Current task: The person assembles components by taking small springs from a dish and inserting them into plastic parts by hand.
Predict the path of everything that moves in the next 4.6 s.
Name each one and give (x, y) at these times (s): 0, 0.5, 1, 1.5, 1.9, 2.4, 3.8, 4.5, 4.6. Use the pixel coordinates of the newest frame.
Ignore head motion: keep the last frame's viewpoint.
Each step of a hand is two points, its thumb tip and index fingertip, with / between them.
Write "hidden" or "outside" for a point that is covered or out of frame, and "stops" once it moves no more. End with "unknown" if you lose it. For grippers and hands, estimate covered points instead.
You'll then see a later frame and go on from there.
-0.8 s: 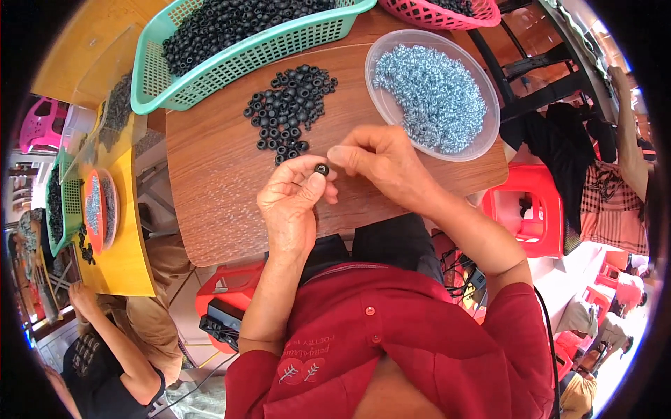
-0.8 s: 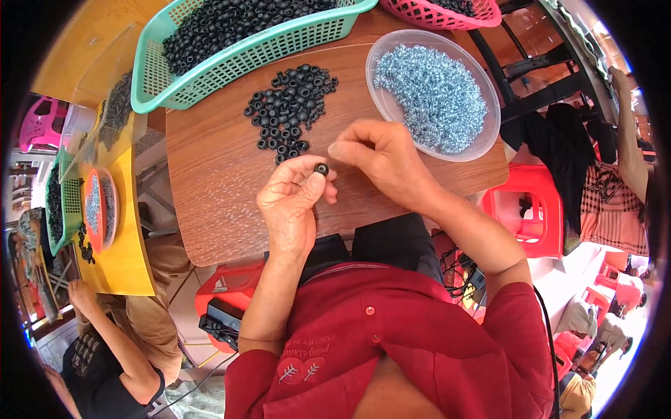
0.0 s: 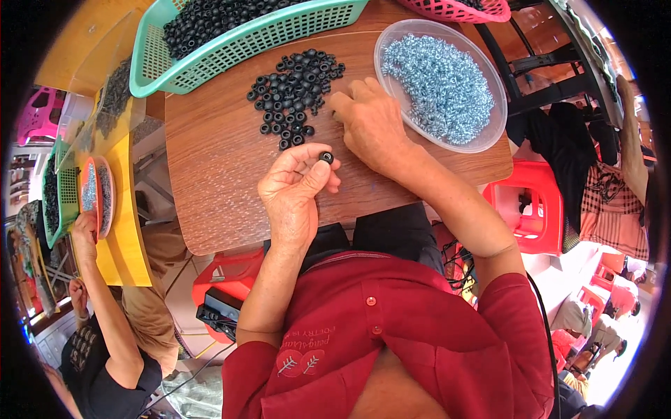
black plastic ring part: (331, 157) (332, 157) (349, 165) (359, 170) (364, 171) (370, 171) hidden hidden hidden
small black plastic insert: hidden (346, 137) (356, 163) (363, 167) (368, 169) hidden hidden hidden hidden
right hand: (348, 118)/(338, 110) (350, 143)/(350, 134) (367, 166)/(359, 156) (372, 169)/(366, 161) (378, 175)/(376, 165) (383, 178)/(380, 170) (380, 193)/(387, 175) outside outside

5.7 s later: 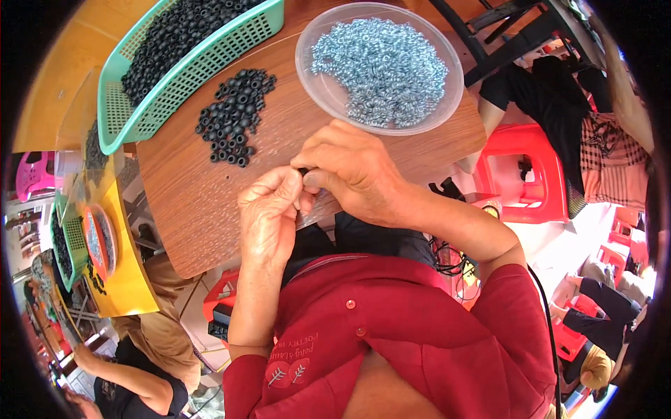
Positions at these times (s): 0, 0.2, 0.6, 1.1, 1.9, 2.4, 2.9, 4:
black plastic ring part: (303, 172) (305, 172) (310, 171) (309, 176) (309, 173) (300, 162) (304, 159) (283, 172)
small silvery-blue spring: hidden hidden hidden hidden hidden hidden (304, 155) (276, 173)
left hand: (292, 173)/(306, 173) (300, 167)/(313, 163) (299, 169)/(310, 163) (303, 177)/(311, 165) (301, 173)/(309, 163) (291, 169)/(299, 156) (295, 169)/(297, 152) (274, 181)/(277, 167)
right hand: (316, 177)/(301, 166) (323, 175)/(307, 162) (383, 118)/(373, 110) (368, 111)/(356, 102) (326, 83)/(327, 79) (333, 79)/(337, 74) (313, 164)/(314, 154) (291, 147)/(279, 138)

